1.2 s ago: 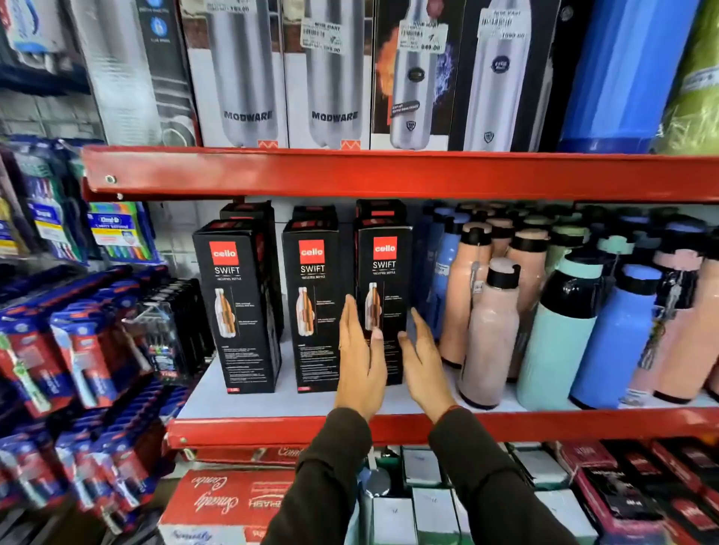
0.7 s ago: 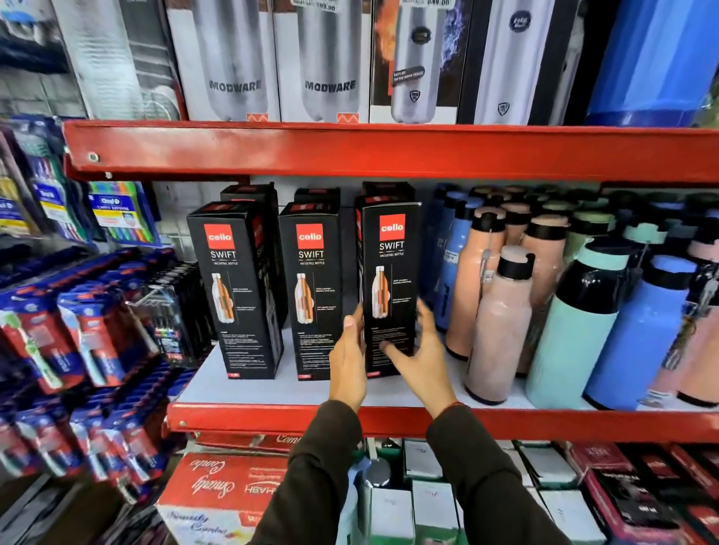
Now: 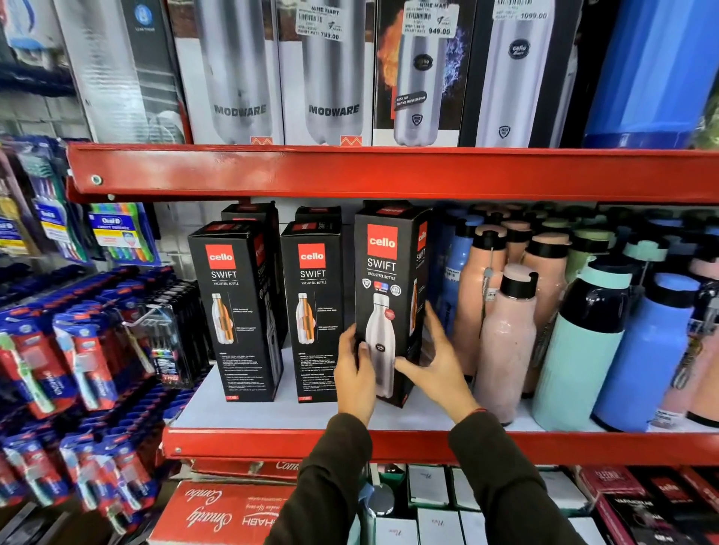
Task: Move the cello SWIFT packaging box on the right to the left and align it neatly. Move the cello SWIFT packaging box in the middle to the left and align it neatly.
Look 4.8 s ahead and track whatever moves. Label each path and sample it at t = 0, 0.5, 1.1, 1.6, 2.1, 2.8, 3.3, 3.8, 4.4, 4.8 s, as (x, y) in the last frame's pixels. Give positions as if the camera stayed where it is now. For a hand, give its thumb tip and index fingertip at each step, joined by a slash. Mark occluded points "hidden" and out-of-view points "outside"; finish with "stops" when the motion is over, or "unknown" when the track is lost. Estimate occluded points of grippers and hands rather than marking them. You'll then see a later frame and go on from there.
left hand: (363, 343)/(359, 322) (368, 355)/(365, 335) (368, 355)/(362, 336) (335, 359)/(335, 331) (283, 344)/(293, 329) (277, 349)/(276, 324) (284, 363)/(286, 338) (287, 365)/(287, 336) (208, 351)/(195, 327) (187, 346)/(215, 333)
right hand: (392, 361)/(422, 303) (404, 363)/(411, 314) (405, 361)/(415, 316) (406, 355)/(416, 329) (328, 378)/(340, 338) (311, 379)/(347, 336) (328, 376)/(339, 326) (331, 370)/(341, 338) (265, 371)/(270, 339) (237, 388)/(251, 349)

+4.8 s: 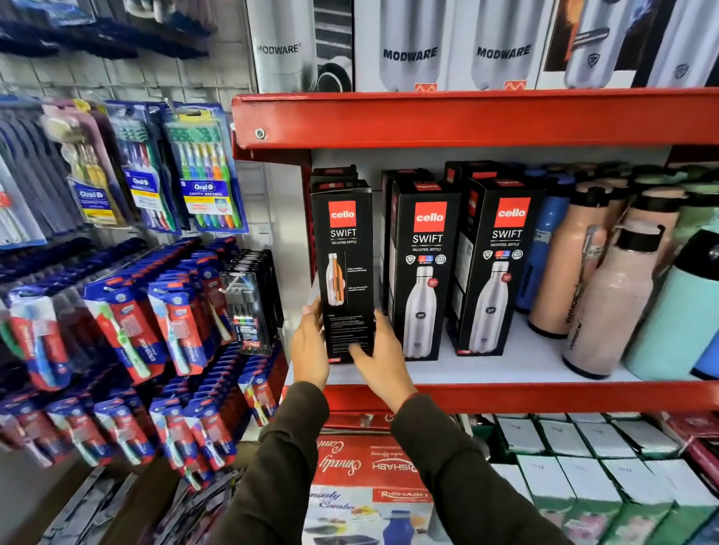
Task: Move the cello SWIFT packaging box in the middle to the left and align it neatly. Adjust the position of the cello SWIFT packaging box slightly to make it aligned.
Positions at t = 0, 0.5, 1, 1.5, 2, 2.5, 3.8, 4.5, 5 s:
black cello SWIFT bottle box: (421, 273) (421, 273) (421, 273) (421, 273) (421, 273) (421, 273) (427, 289) stops
black cello SWIFT bottle box: (345, 273) (348, 270) (337, 273) (340, 277) (338, 291) stops
left hand: (307, 307)/(324, 295) (299, 306)/(307, 294) (313, 312)/(316, 298) (323, 319)/(322, 306) (320, 343)/(318, 326) (317, 349)/(312, 330) (405, 340)/(394, 329) (416, 363)/(404, 339) (488, 307)/(458, 296)
right hand: (354, 346)/(362, 310) (330, 338)/(368, 300) (348, 334)/(373, 285) (363, 331)/(370, 297) (362, 346)/(367, 317) (383, 345)/(382, 320) (455, 337)/(450, 322) (489, 338)/(484, 318) (518, 313)/(514, 298)

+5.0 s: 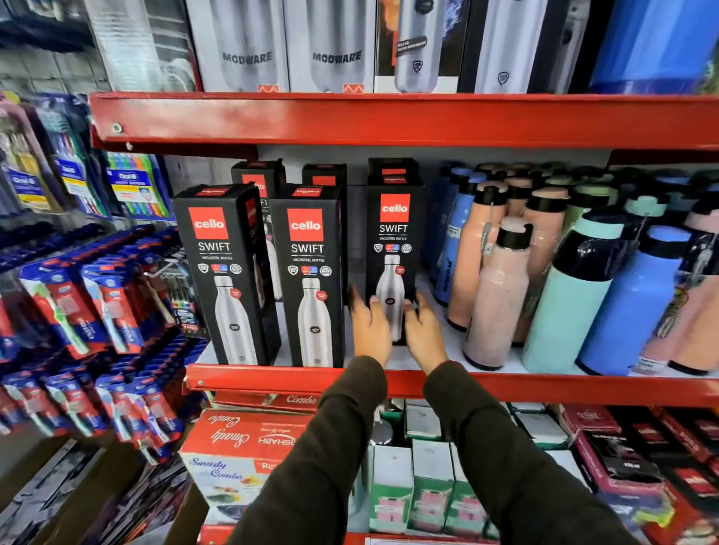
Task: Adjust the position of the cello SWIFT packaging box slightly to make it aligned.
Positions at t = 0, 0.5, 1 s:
black cello SWIFT bottle box: (392, 262) (395, 270) (404, 282)
left hand: (373, 297)/(355, 286) (372, 311)/(369, 308) (378, 331)/(374, 327)
right hand: (409, 304)/(413, 290) (415, 314)/(417, 299) (422, 332)/(420, 318)

